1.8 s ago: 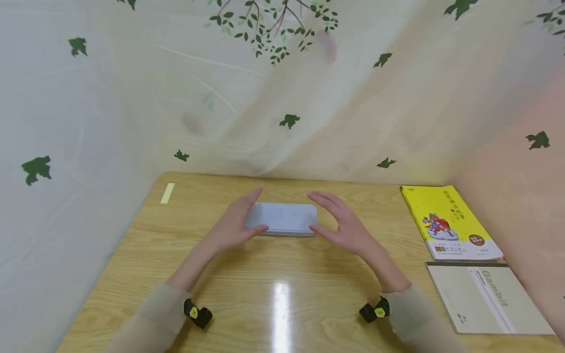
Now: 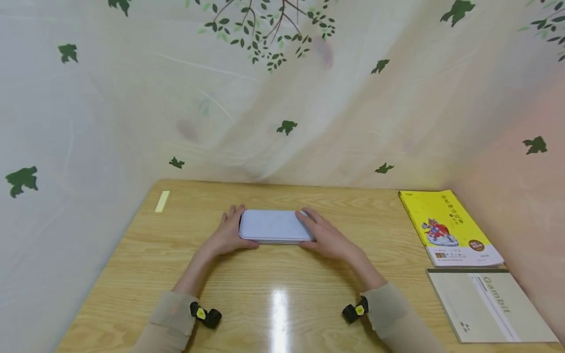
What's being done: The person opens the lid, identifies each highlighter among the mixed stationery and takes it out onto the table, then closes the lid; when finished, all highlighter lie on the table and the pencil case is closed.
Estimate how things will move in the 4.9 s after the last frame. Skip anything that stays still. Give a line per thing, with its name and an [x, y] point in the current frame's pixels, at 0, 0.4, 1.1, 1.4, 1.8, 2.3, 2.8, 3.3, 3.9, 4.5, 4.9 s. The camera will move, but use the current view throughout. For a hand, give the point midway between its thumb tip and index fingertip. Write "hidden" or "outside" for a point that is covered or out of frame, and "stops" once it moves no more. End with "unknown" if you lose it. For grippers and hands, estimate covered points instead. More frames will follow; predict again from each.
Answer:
light blue pencil case: [277, 227] [276, 226] [276, 226] [275, 227] [276, 226] [275, 226] [275, 227] [276, 226] [278, 221] [279, 216] [279, 214]
right hand: [298, 227] [297, 227] [292, 229] [292, 228] [292, 227] [291, 228] [292, 225] [292, 215] [306, 201] [311, 190] [311, 187]

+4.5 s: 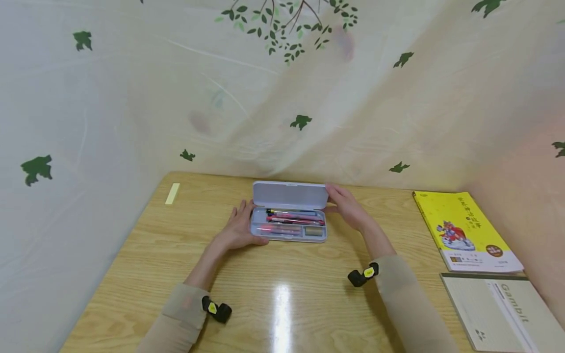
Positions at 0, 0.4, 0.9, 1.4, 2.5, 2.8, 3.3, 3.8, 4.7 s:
right hand: [323, 188] [322, 184] [322, 182] [321, 183] [325, 191] [310, 205] [303, 217] stops

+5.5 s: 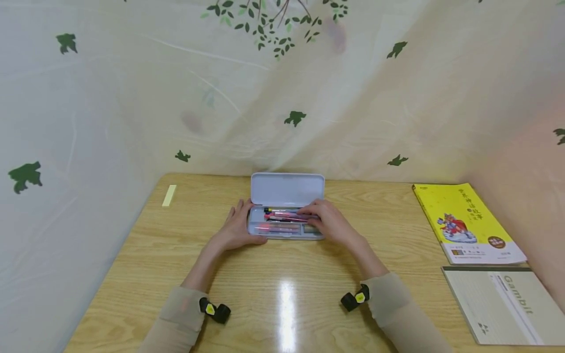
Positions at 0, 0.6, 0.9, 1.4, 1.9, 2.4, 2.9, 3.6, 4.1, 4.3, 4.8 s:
pink and purple highlighter: [289, 216] [290, 215] [289, 215] [298, 209] [346, 197] [360, 196] [359, 199] stops
right hand: [303, 217] [303, 217] [304, 216] [313, 208] [354, 197] [370, 195] [369, 199] [367, 202] stops

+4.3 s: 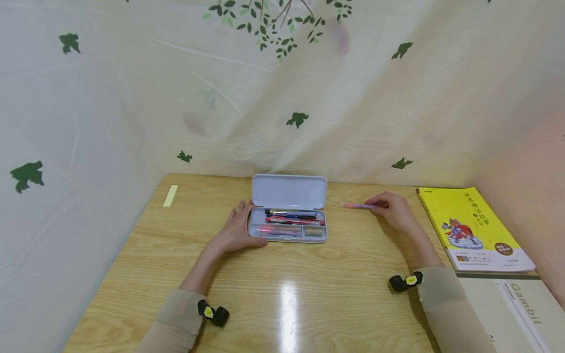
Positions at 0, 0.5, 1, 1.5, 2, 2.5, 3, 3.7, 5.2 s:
right hand: [369, 206] [369, 207] [369, 207] [369, 206] [346, 196] [310, 204] [301, 214] [301, 218] [301, 220]

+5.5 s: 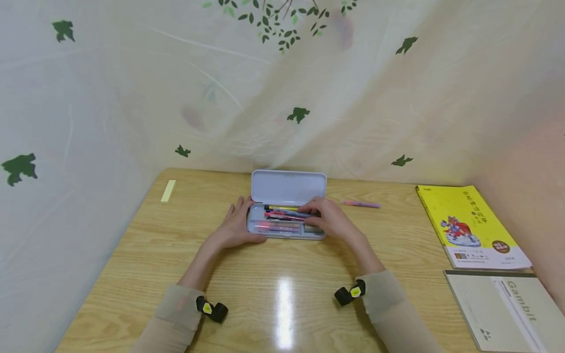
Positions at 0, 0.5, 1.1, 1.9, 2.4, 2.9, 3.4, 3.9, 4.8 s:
blue highlighter: [293, 214] [294, 213] [295, 209] [354, 208] [362, 208] stops
right hand: [301, 216] [302, 216] [309, 209] [360, 207] [370, 208] [371, 209] [371, 211] stops

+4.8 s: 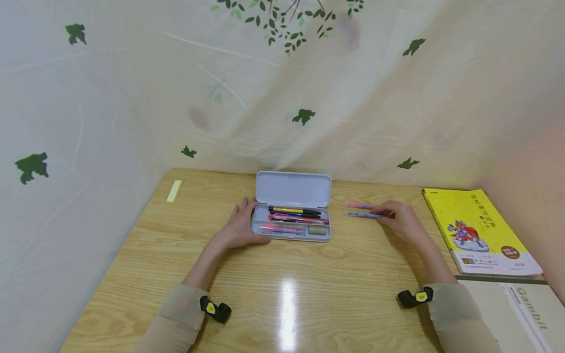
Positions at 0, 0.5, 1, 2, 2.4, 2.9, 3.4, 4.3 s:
right hand: [375, 216] [376, 216] [376, 216] [332, 202] [298, 210] [287, 225] [286, 229] [285, 232]

